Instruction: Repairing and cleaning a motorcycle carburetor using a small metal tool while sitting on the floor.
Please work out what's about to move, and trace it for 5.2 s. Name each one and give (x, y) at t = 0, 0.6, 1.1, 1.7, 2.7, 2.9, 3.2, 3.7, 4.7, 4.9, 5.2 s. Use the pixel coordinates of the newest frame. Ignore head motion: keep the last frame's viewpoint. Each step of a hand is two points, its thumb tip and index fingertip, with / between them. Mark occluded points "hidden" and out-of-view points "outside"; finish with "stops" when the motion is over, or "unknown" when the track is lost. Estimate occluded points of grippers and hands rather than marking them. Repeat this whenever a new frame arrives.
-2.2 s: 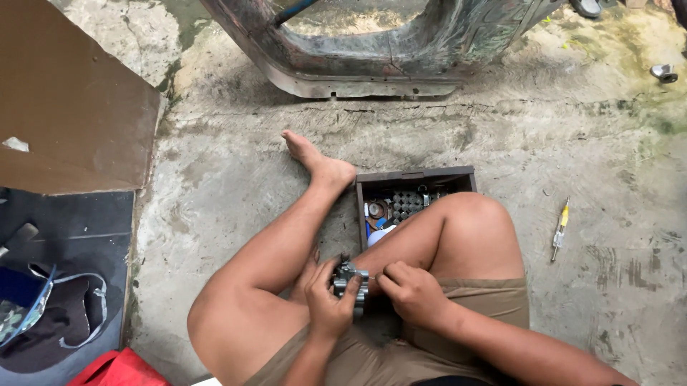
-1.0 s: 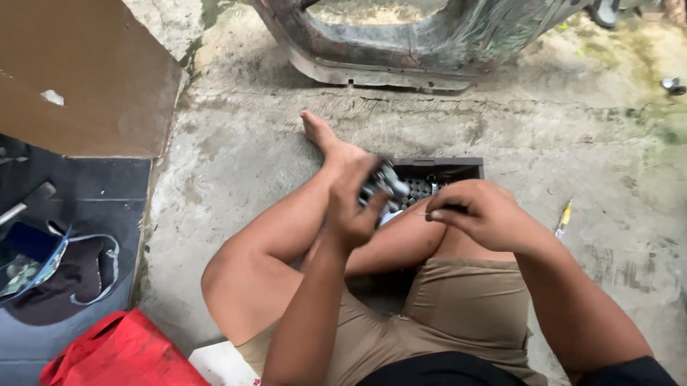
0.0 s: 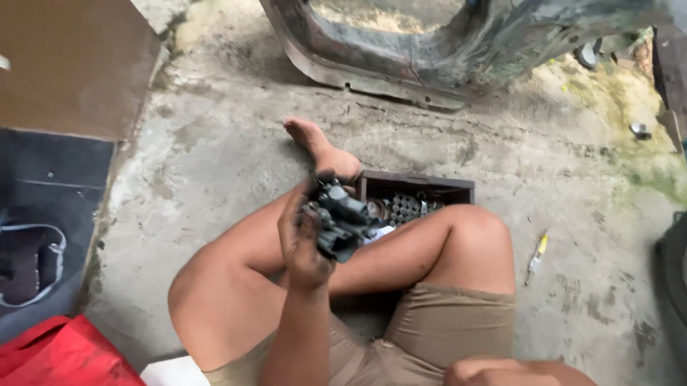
grey metal carburetor: (339, 220) (342, 222) (345, 232) (364, 232) (370, 228) (373, 226) (385, 235) (373, 225) stops
thin metal pick tool: hidden hidden hidden (472, 183) (411, 225) (414, 230) (429, 238) (432, 234) (409, 222) stops
left hand: (311, 213)/(327, 177) (313, 213)/(330, 180) (315, 219)/(333, 188) (330, 220)/(350, 191) (363, 228)/(364, 190) (383, 238)/(378, 194) (379, 242)/(387, 195) (350, 223)/(366, 184) (393, 227)/(378, 190) stops
right hand: (485, 365)/outside (454, 253)/(449, 243) (480, 200)/(477, 193) (472, 193)/(466, 181) (421, 224)/(415, 222) (433, 227)/(422, 230) (441, 237)/(442, 252) (443, 244)/(434, 244) (425, 221)/(418, 223) (427, 220)/(421, 220) (424, 215)/(422, 221)

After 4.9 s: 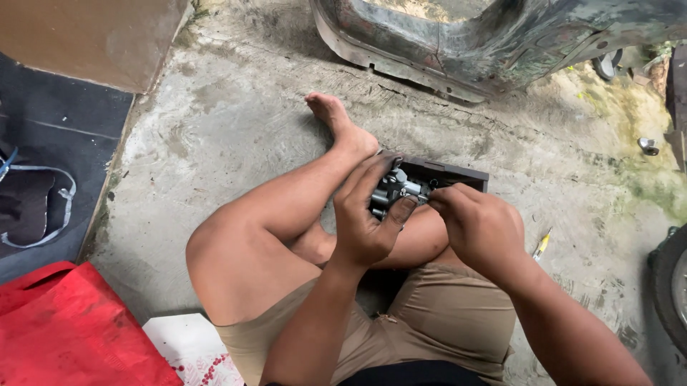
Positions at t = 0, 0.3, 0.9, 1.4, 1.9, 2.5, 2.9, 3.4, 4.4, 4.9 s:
thin metal pick tool: (426, 198) (426, 196) (427, 201) (432, 196) (424, 202) (420, 203) (419, 205) (418, 205) (432, 213) (437, 217)
left hand: (416, 198)/(402, 163) (418, 197)/(403, 162) (423, 199)/(410, 165) (414, 193)/(410, 160) (418, 193)/(415, 164) (415, 194)/(407, 167) (415, 193)/(408, 167) (411, 190)/(407, 167) (417, 193)/(414, 170) (416, 194)/(412, 171)
right hand: (444, 200)/(437, 200) (442, 194)/(439, 200) (438, 206)/(445, 208) (439, 196)/(444, 203) (434, 204)/(434, 212) (425, 206)/(430, 210) (423, 207)/(428, 209) (426, 211)/(427, 207) (444, 218)/(441, 223) (445, 220)/(448, 220)

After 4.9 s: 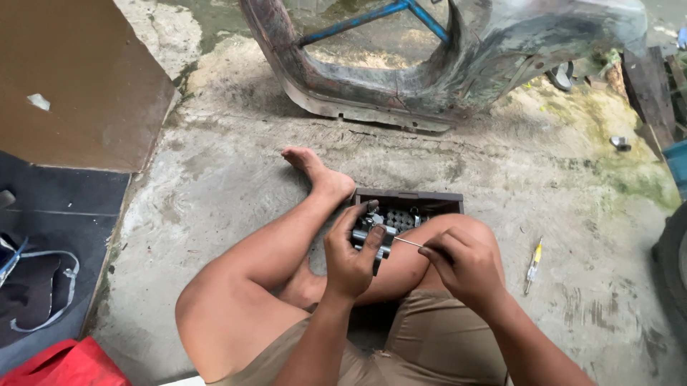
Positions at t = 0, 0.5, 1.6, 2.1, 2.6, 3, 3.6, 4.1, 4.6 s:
grey metal carburetor: (374, 234) (373, 236) (374, 236) (377, 238) (376, 242) (375, 242) (375, 242) (358, 245) (377, 253)
thin metal pick tool: (413, 244) (418, 245) (411, 242) (418, 241) (440, 254) (443, 248) (420, 253) (442, 257) (422, 200)
left hand: (381, 227)/(378, 207) (383, 230)/(379, 206) (382, 227)/(377, 206) (375, 227)/(380, 206) (354, 220)/(370, 203) (345, 219)/(366, 203) (394, 250)/(379, 215) (356, 245)/(358, 214) (362, 246)/(374, 217)
right hand: (421, 246)/(424, 246) (423, 247)/(431, 250) (415, 242)/(423, 244) (430, 239)/(430, 241) (447, 261)/(447, 252) (457, 261)/(458, 248) (435, 266)/(431, 254) (455, 269)/(455, 265) (438, 213)/(436, 207)

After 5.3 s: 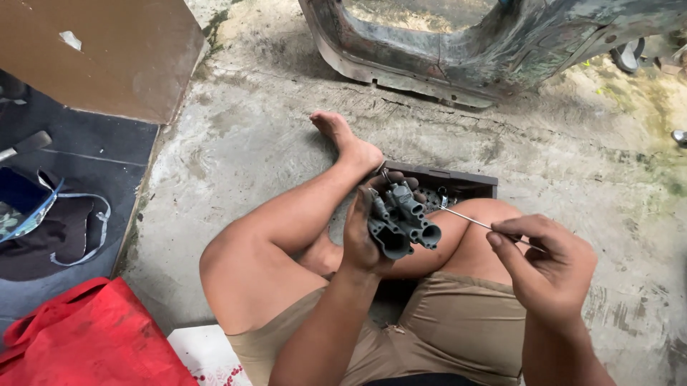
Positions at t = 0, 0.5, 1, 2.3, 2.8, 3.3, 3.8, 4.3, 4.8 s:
grey metal carburetor: (400, 221) (403, 224) (412, 229) (412, 218) (422, 224) (450, 244) (488, 267) (507, 266) (494, 254)
thin metal pick tool: (483, 225) (501, 253) (488, 270) (495, 253) (494, 269) (523, 306) (532, 333) (545, 324) (545, 325)
left hand: (364, 190)/(395, 176) (365, 196)/(400, 179) (376, 207)/(413, 185) (388, 198)/(405, 176) (403, 210)/(414, 182) (459, 255)/(457, 200) (475, 271)/(495, 211) (497, 281)/(510, 211) (496, 259)/(491, 199)
right hand: (495, 241)/(500, 231) (516, 262)/(521, 255) (496, 264)/(506, 273) (483, 250)/(490, 243) (471, 255)/(472, 252) (489, 282)/(494, 280) (499, 289)/(504, 286) (509, 283)/(514, 282) (511, 277)/(523, 279)

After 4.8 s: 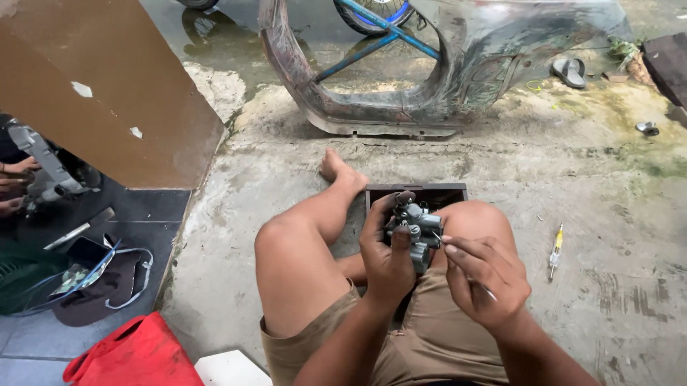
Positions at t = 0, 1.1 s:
thin metal pick tool: (480, 285) (481, 262)

